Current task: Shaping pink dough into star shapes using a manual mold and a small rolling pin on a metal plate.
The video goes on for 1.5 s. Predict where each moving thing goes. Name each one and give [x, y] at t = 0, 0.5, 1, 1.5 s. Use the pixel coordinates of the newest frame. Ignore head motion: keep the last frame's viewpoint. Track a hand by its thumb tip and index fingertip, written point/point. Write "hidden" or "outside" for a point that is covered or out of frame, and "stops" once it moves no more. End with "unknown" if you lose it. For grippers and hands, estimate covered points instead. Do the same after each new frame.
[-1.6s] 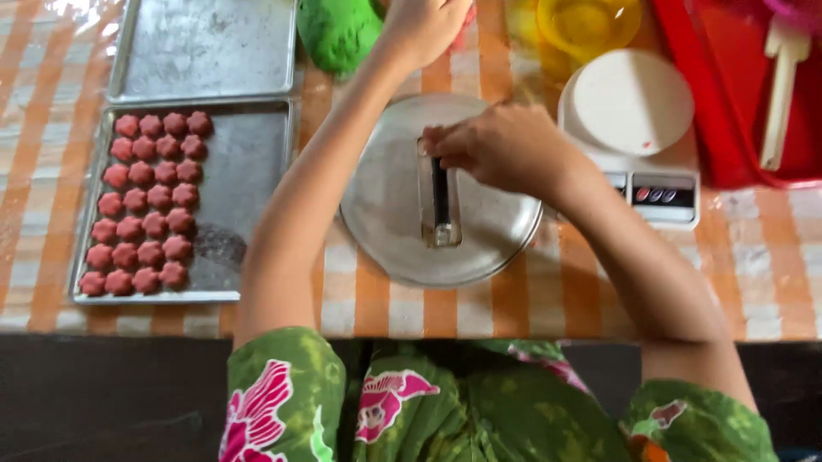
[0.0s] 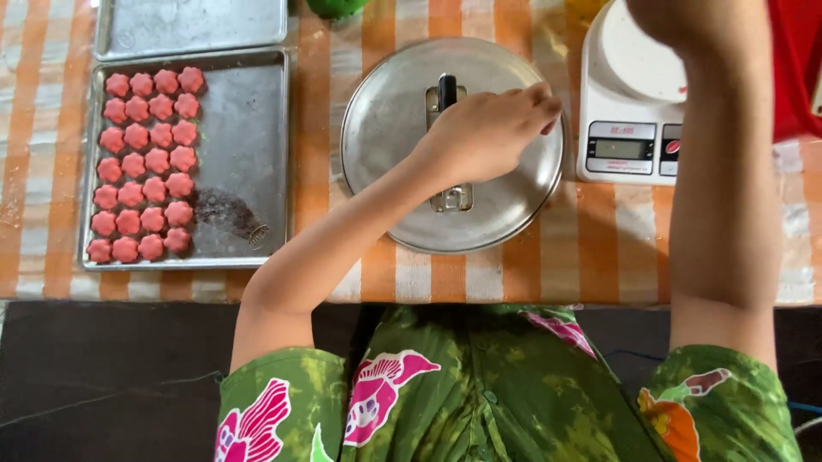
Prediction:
small piece of pink dough: [548, 124] [544, 65] hidden hidden
left hand: [510, 128]/[541, 123] [426, 113]/[464, 116] [407, 147]/[442, 123] [408, 149]/[440, 127]

